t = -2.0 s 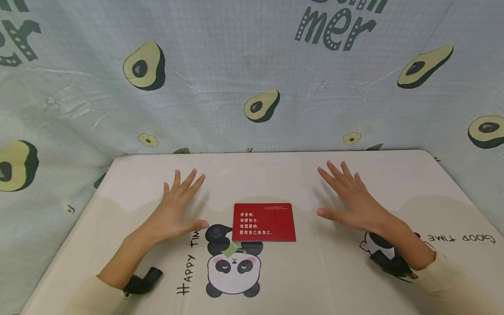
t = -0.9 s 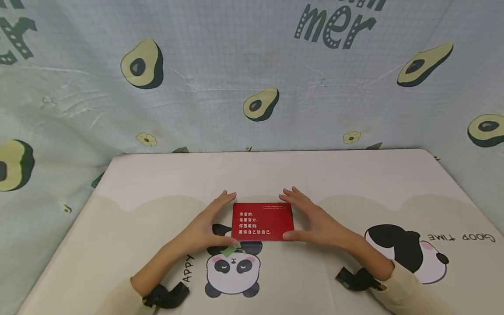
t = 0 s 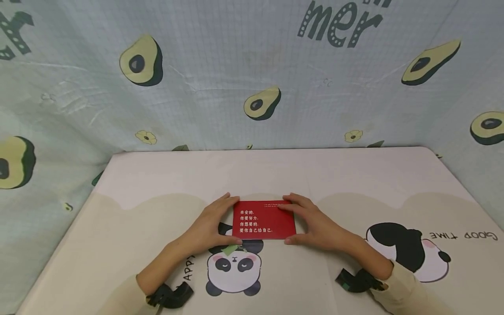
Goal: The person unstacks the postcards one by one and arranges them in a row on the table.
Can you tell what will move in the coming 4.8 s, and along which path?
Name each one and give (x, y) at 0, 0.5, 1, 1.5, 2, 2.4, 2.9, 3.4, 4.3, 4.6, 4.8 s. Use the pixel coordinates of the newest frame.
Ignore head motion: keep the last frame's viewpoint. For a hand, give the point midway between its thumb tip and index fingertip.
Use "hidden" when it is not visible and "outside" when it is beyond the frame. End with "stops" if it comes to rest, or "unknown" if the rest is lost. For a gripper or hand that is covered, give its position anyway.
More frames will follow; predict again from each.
red postcard with small white text: (264, 220) (264, 217) (257, 207) (238, 196) (218, 186) (204, 179) (188, 172) (179, 172) stops
left hand: (237, 220) (237, 217) (232, 209) (211, 198) (196, 189) (183, 178) (173, 173) (162, 171) (164, 173) (165, 176) unknown
right hand: (279, 224) (278, 221) (272, 214) (258, 205) (240, 192) (226, 184) (208, 177) (197, 178) stops

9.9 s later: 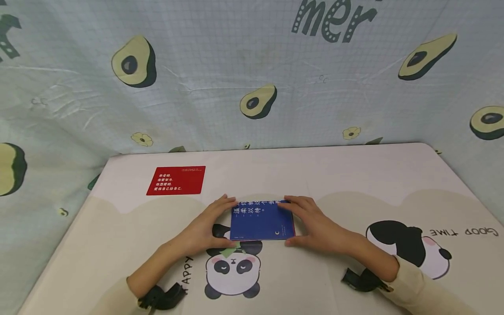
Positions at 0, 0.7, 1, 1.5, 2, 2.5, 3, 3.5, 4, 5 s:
blue postcard with white text: (262, 220) (262, 220) (263, 219) (261, 218) (258, 208) (246, 190) (239, 179) (233, 178) stops
right hand: (278, 223) (279, 222) (279, 222) (278, 218) (277, 214) (267, 199) (257, 186) (250, 185) (247, 186) (246, 185)

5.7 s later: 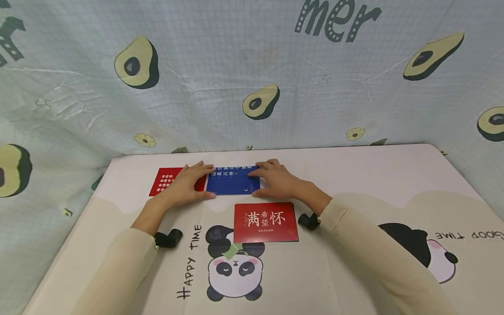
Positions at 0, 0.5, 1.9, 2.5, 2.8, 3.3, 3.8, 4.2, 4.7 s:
left hand: (211, 183) (211, 182) (210, 183) (207, 181) (203, 182) (214, 198) (237, 224) (246, 231) (241, 228)
right hand: (249, 185) (249, 185) (248, 184) (252, 179) (260, 180) (271, 193) (277, 215) (282, 226) (284, 228)

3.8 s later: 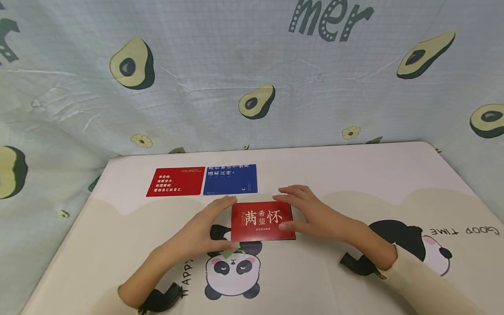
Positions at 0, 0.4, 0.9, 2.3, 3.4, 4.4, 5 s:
red postcard with large characters: (263, 221) (263, 221) (263, 221) (263, 221) (263, 220) (274, 202) (287, 181)
left hand: (234, 222) (243, 230) (238, 226) (237, 223) (240, 221) (250, 205) (263, 183)
right hand: (274, 213) (279, 225) (280, 226) (279, 222) (279, 223) (288, 207) (301, 186)

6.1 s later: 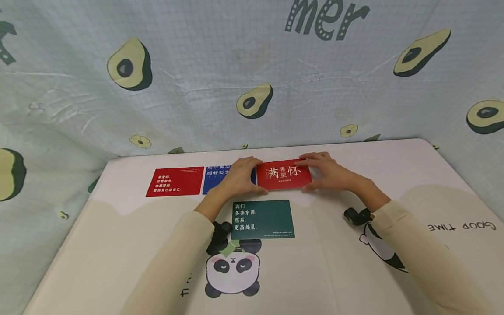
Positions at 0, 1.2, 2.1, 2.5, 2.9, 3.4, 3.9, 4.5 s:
right hand: (296, 177) (296, 179) (296, 175) (297, 177) (290, 192) (283, 210) (279, 219) (280, 220)

